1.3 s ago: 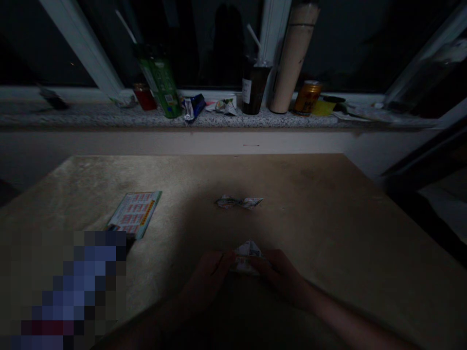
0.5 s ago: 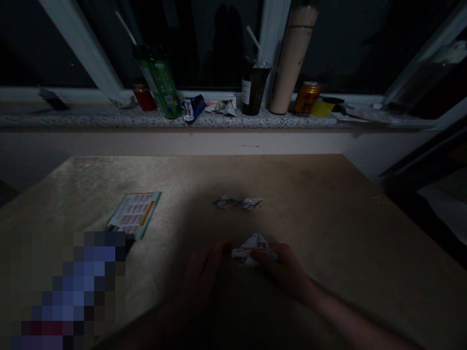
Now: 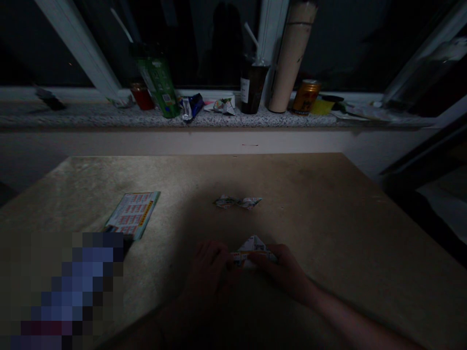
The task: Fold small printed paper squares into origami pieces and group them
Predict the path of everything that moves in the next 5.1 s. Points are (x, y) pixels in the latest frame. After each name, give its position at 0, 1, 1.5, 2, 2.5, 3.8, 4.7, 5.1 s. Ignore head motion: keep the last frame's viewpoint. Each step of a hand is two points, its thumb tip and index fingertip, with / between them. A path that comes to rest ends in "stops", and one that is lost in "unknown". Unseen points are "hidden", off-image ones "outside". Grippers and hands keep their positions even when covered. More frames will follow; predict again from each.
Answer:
folded printed paper triangle: (252, 252) (252, 257) (252, 256) (250, 262) (254, 256) (251, 256) (249, 252) (249, 257)
left hand: (233, 264)/(235, 265) (239, 263)/(235, 270) (240, 263)/(240, 274) (239, 264)/(250, 279) (236, 258)/(230, 246) (234, 258)/(234, 270) (231, 251)/(233, 260) (236, 258)/(232, 275)
right hand: (250, 255)/(253, 269) (251, 261)/(260, 275) (251, 259)/(258, 275) (248, 267)/(257, 281) (252, 260)/(259, 274) (252, 257)/(251, 269) (260, 245)/(257, 271) (260, 247)/(260, 273)

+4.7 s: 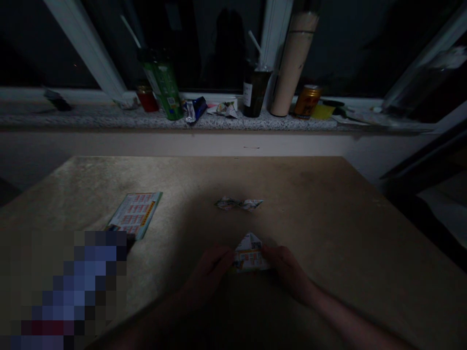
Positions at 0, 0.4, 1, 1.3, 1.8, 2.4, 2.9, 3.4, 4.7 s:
folded printed paper triangle: (250, 254) (250, 258) (252, 250) (253, 252) (255, 261) (237, 258) (239, 255) (238, 253) (244, 244)
left hand: (232, 252)/(234, 262) (237, 260)/(232, 277) (236, 251)/(236, 266) (232, 252)/(233, 231) (244, 272)/(248, 271) (246, 281)/(247, 253) (238, 263)/(241, 263) (236, 251)/(240, 249) (234, 261)/(237, 243)
right hand: (261, 247)/(258, 273) (261, 248)/(260, 275) (264, 246)/(256, 264) (267, 261)/(254, 248) (259, 268)/(250, 252) (252, 277)/(239, 259) (252, 272)/(242, 258) (256, 265)/(254, 243) (261, 258)/(256, 248)

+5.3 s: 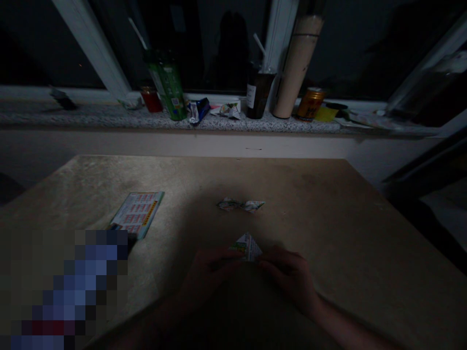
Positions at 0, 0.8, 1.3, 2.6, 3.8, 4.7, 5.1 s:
folded printed paper triangle: (247, 249) (243, 251) (244, 254) (254, 258) (253, 256) (247, 249) (247, 246)
left hand: (236, 262)/(242, 257) (235, 255)/(238, 242) (236, 256)/(240, 251) (244, 266)/(240, 292) (246, 268)/(238, 292) (239, 256)/(240, 276) (234, 250)/(238, 274)
right hand: (260, 262)/(258, 266) (258, 264)/(251, 245) (249, 267)/(249, 270) (249, 272)/(251, 280) (253, 262)/(255, 274) (262, 249)/(253, 278) (265, 247)/(253, 272)

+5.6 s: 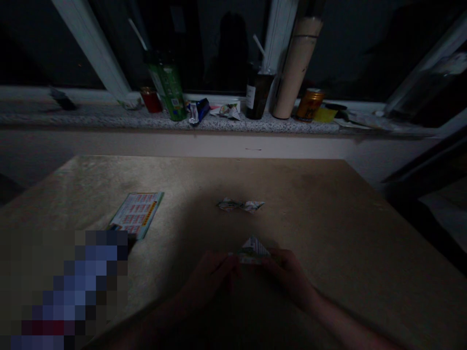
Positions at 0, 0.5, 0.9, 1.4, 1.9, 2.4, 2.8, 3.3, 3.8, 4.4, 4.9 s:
folded printed paper triangle: (252, 251) (253, 257) (253, 259) (251, 248) (249, 244) (251, 248) (240, 256) (236, 257) (236, 258) (232, 256) (230, 256)
left hand: (238, 255)/(240, 280) (243, 264)/(245, 285) (248, 271)/(245, 290) (237, 254)/(239, 276) (233, 249)/(239, 273) (222, 242)/(235, 261) (219, 240)/(226, 241) (236, 268)/(237, 236) (238, 258)/(233, 226) (240, 257)/(237, 262) (243, 265)/(237, 280)
right hand: (260, 257)/(254, 273) (249, 267)/(252, 278) (250, 270)/(251, 277) (256, 255)/(256, 274) (266, 247)/(262, 270) (269, 261)/(260, 255) (259, 273)/(248, 261) (254, 278)/(244, 262) (256, 283)/(243, 261) (252, 285)/(241, 262) (250, 283)/(240, 262)

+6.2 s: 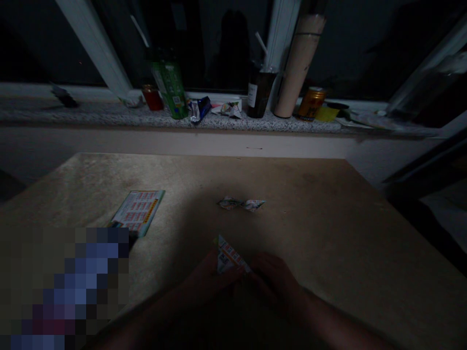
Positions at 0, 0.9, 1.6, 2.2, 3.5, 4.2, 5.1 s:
folded printed paper triangle: (230, 258) (227, 258) (235, 259) (244, 263) (258, 264) (261, 265) (264, 263)
left hand: (244, 269)/(238, 276) (245, 272)/(239, 264) (241, 261)/(242, 270) (242, 261)/(244, 275) (242, 254)/(236, 278) (241, 256)/(234, 278) (244, 282)/(248, 280)
right hand: (250, 276)/(249, 281) (250, 272)/(253, 287) (254, 259)/(259, 282) (261, 254)/(262, 280) (268, 243)/(269, 267) (258, 256)/(255, 266) (255, 263)/(254, 280)

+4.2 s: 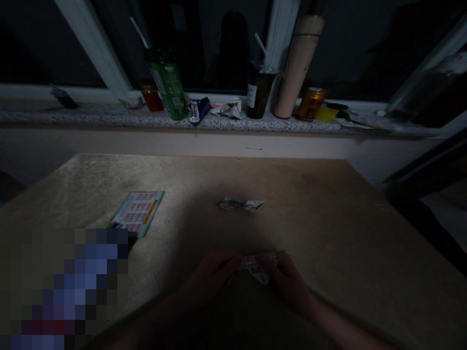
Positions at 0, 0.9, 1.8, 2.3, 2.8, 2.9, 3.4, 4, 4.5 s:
left hand: (241, 257)/(234, 279) (243, 284)/(247, 282) (242, 280)/(242, 286) (247, 282)/(242, 288) (243, 269)/(236, 288) (242, 267)/(235, 285) (245, 271)/(236, 291) (245, 264)/(235, 289) (241, 262)/(233, 290)
right hand: (257, 257)/(255, 267) (254, 264)/(254, 281) (253, 270)/(255, 286) (252, 274)/(254, 290) (250, 277)/(246, 286) (249, 281)/(242, 285) (248, 285)/(248, 292) (247, 280)/(239, 283) (247, 283)/(237, 286)

